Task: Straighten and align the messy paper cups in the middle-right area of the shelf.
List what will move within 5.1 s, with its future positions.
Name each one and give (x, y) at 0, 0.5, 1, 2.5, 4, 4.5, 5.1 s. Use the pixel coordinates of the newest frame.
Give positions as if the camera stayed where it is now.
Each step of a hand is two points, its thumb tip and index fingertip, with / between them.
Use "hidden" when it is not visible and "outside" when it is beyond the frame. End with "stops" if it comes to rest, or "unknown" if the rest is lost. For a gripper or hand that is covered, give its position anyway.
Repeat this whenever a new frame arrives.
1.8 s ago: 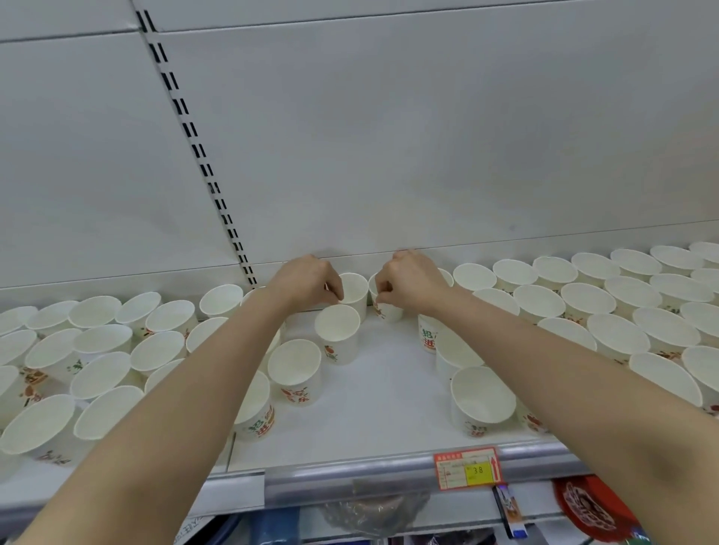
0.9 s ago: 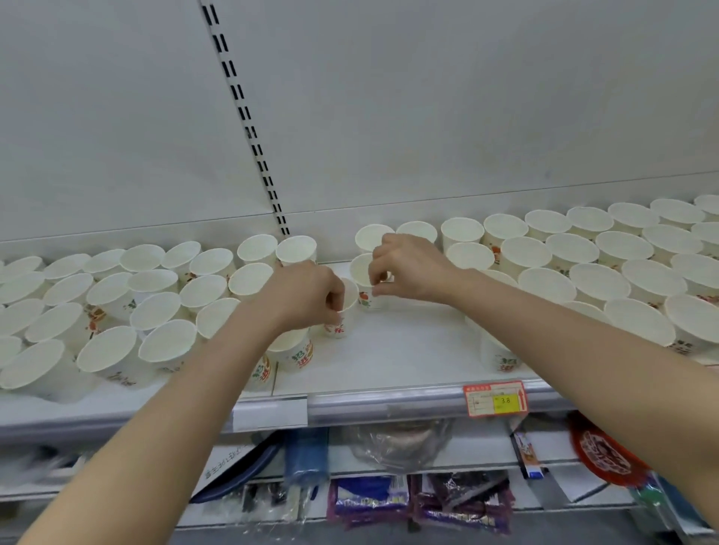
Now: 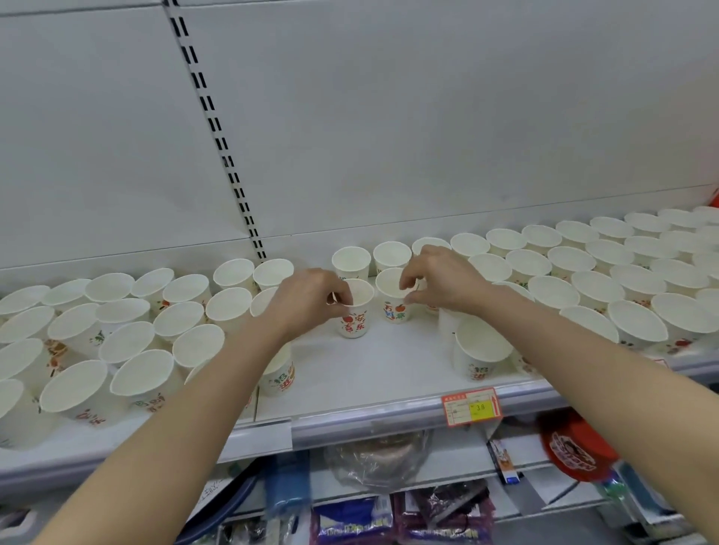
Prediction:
white printed paper cup: (354, 308) (361, 299) (359, 290) stops
white printed paper cup: (276, 369) (276, 369) (276, 369) (411, 337) hidden hidden (418, 314)
white printed paper cup: (235, 397) (235, 397) (235, 397) (372, 347) hidden (371, 323) (371, 323)
white printed paper cup: (229, 307) (229, 307) (229, 307) (229, 307) (239, 301) (335, 369) (353, 365)
white printed paper cup: (265, 302) (265, 302) (265, 302) (265, 302) (277, 304) (412, 358) (423, 365)
left hand: (347, 311)/(347, 306) (358, 303)/(357, 303) (273, 307)/(277, 307) (369, 339)/(364, 336) (233, 299)/(231, 299) (317, 372)/(316, 369) (338, 376)/(337, 371)
right hand: (406, 297)/(406, 291) (408, 295)/(411, 294) (379, 305)/(379, 304) (422, 335)/(421, 337) (282, 309)/(287, 305) (419, 362)/(421, 357) (454, 367)/(451, 364)

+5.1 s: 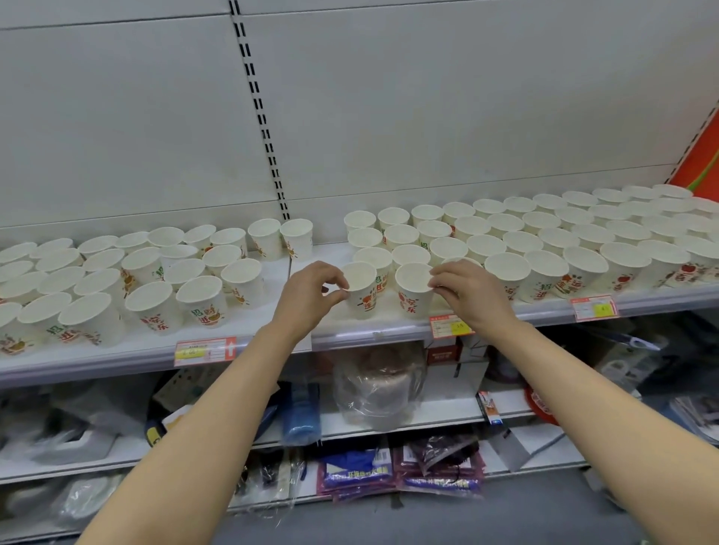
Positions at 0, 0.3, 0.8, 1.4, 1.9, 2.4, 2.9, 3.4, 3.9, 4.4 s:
white printed paper cup: (359, 289) (363, 292) (373, 292) (379, 292) (381, 291) (374, 289) stops
white printed paper cup: (415, 290) (413, 290) (416, 288) (421, 288) (422, 287) (415, 281) (409, 275) stops
white printed paper cup: (266, 238) (266, 238) (266, 238) (266, 238) (266, 238) (266, 238) (274, 238) (295, 244) stops
white printed paper cup: (298, 238) (298, 238) (298, 238) (298, 238) (298, 238) (298, 238) (298, 239) (323, 239) stops
left hand: (348, 293)/(347, 289) (376, 301)/(364, 286) (373, 297)/(372, 293) (381, 299)/(378, 294) (379, 298)/(376, 291) (324, 268)/(323, 259) (266, 232)/(265, 221) (281, 237)/(283, 238) (289, 236)/(295, 227) (286, 234)/(287, 223)
right hand: (438, 289)/(435, 286) (428, 295)/(426, 283) (425, 297)/(423, 292) (420, 299)/(423, 290) (417, 296)/(422, 290) (380, 260)/(385, 262) (302, 246)/(305, 230) (324, 233)/(322, 232) (334, 230)/(327, 227) (318, 229)/(318, 221)

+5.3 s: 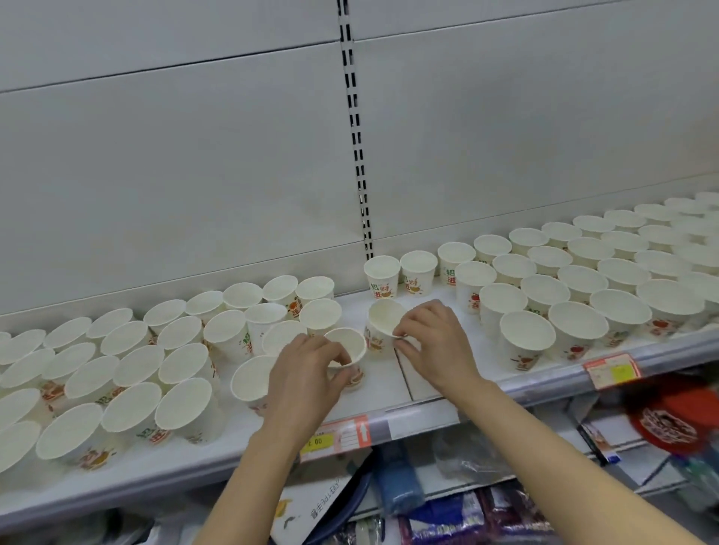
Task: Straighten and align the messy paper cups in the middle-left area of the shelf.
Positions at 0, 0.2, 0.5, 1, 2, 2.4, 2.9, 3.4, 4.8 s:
white printed paper cup: (384, 326) (424, 299) (439, 299) (436, 294) (439, 294) (440, 294) (435, 286) stops
white printed paper cup: (347, 357) (389, 316) (400, 307) (404, 305) (403, 303) (405, 299) (396, 294) stops
white printed paper cup: (320, 316) (320, 316) (320, 316) (320, 316) (320, 316) (320, 316) (322, 320) (324, 325) (453, 322)
white printed paper cup: (284, 339) (284, 339) (284, 339) (284, 339) (284, 339) (284, 339) (284, 339) (293, 341) (416, 330)
left hand: (352, 369)/(343, 367) (394, 321)/(387, 320) (403, 314)/(400, 307) (404, 305)/(399, 300) (393, 268)/(395, 266) (408, 300)/(406, 298) (373, 303)/(372, 301) (289, 341)/(288, 340) (416, 335)/(412, 330)
right hand: (392, 347)/(398, 338) (437, 310)/(438, 308) (454, 299)/(445, 294) (444, 292)/(442, 291) (440, 251)/(433, 251) (440, 282)/(441, 284) (430, 290)/(434, 286) (343, 338)/(336, 317) (470, 330)/(470, 326)

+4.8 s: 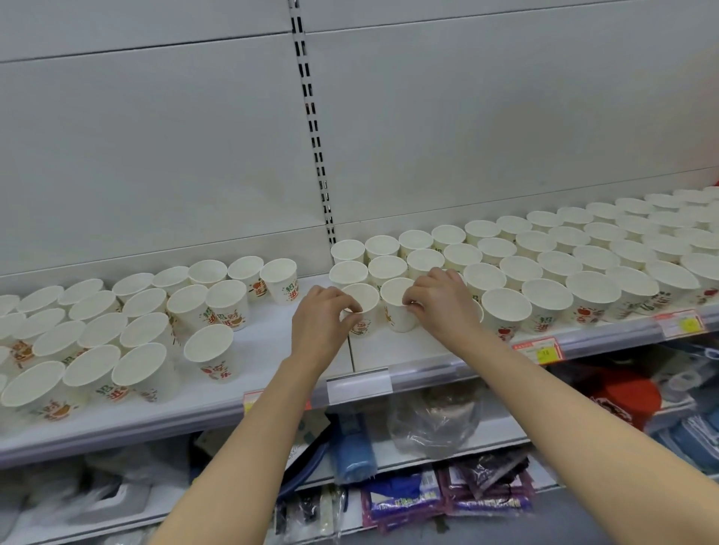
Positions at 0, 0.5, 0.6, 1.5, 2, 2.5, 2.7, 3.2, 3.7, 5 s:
white printed paper cup: (211, 353) (211, 353) (211, 353) (211, 353) (213, 353) (232, 315) (254, 305) (269, 290) (294, 311) (399, 330)
white printed paper cup: (281, 280) (281, 280) (281, 280) (281, 280) (281, 280) (286, 278) (306, 271) (309, 264) stops
white printed paper cup: (229, 303) (229, 303) (229, 303) (229, 303) (229, 303) (229, 303) (229, 303) (233, 304) (236, 304) (349, 336)
left hand: (361, 312)/(357, 307) (364, 311)/(362, 306) (365, 311)/(363, 303) (363, 307)/(358, 299) (218, 364)/(207, 354) (225, 328)/(221, 325) (247, 312)/(248, 309) (261, 295)/(260, 292) (233, 310)/(231, 303) (354, 353)/(347, 337)
right hand: (411, 311)/(411, 307) (397, 302)/(399, 303) (403, 302)/(401, 297) (391, 298)/(398, 292) (314, 314)/(319, 307) (291, 281)/(288, 279) (310, 267)/(308, 269) (273, 284)/(280, 253) (277, 321)/(301, 278) (406, 345)/(412, 311)

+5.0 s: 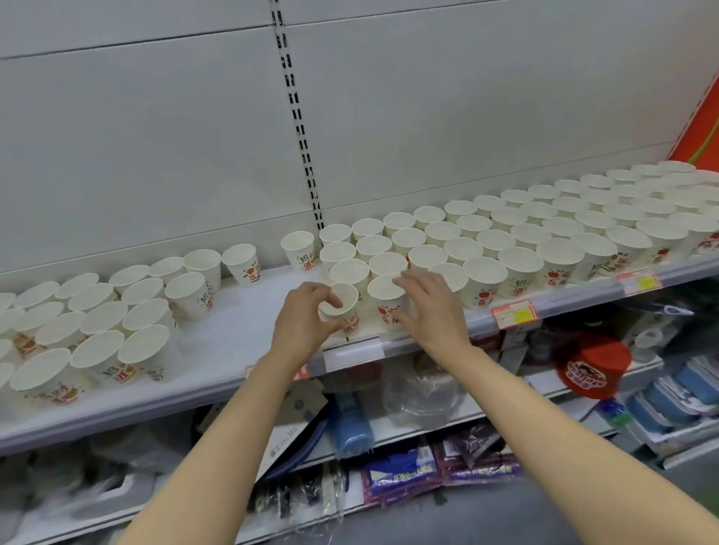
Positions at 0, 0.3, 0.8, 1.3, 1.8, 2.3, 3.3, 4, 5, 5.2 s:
white printed paper cup: (342, 309) (358, 309) (360, 310) hidden hidden hidden (359, 308) stops
white printed paper cup: (242, 263) (242, 263) (242, 263) (242, 263) (247, 263) (273, 256) (266, 250) stops
white printed paper cup: (190, 294) (190, 294) (190, 294) (190, 294) (190, 294) (190, 294) (190, 295) (287, 275) (301, 270) (299, 267)
white printed paper cup: (148, 353) (148, 353) (148, 353) hidden hidden hidden (156, 354) (237, 293) (267, 280) (260, 274)
left hand: (347, 323)/(340, 308) (356, 315)/(353, 311) (362, 318)/(360, 304) (217, 302)/(217, 293) (239, 265)/(241, 259) (263, 254)/(267, 255) (149, 355)/(143, 352) (228, 290)/(229, 290) (268, 283)/(269, 280) (226, 272)/(230, 272)
right hand: (395, 314)/(398, 282) (405, 305)/(407, 301) (400, 306)/(400, 290) (314, 288)/(313, 281) (309, 254)/(306, 245) (314, 252)/(313, 253) (206, 297)/(197, 285) (286, 276)/(282, 271) (309, 267)/(305, 268) (286, 262)/(288, 260)

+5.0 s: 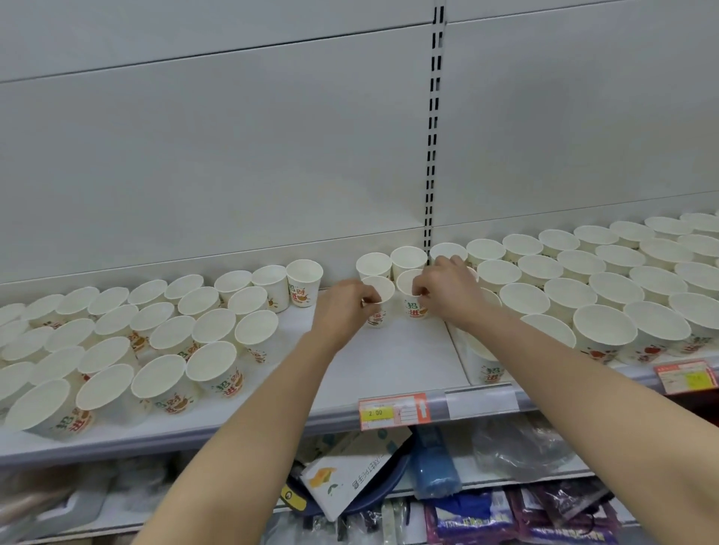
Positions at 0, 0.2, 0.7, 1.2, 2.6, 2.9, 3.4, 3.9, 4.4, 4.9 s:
white printed paper cup: (304, 282) (304, 282) (300, 281) (324, 275) (336, 279) stops
white printed paper cup: (271, 285) (271, 285) (275, 287) (291, 283) (299, 281) stops
white printed paper cup: (258, 336) (258, 336) (258, 336) (258, 336) (255, 338) (281, 328) (412, 335) (414, 329) (429, 328) (429, 328)
white printed paper cup: (216, 370) (216, 370) (216, 370) (216, 370) (217, 370) (251, 362) (367, 335) (376, 332) (389, 330) (388, 329)
left hand: (378, 305)/(378, 301) (336, 289)/(339, 289) (271, 274)/(268, 269) (285, 277)/(288, 276) (222, 383)/(215, 374) (248, 368)/(241, 371) (361, 332)/(358, 333) (372, 339)/(370, 332) (386, 334)/(386, 331) (351, 349)/(350, 335)
right hand: (423, 291)/(417, 291) (400, 283)/(402, 281) (315, 285)/(314, 272) (334, 281)/(333, 278) (273, 345)/(272, 335) (294, 334)/(296, 331) (432, 330)/(430, 332) (415, 342)/(424, 332) (442, 336)/(444, 336) (432, 339)/(433, 328)

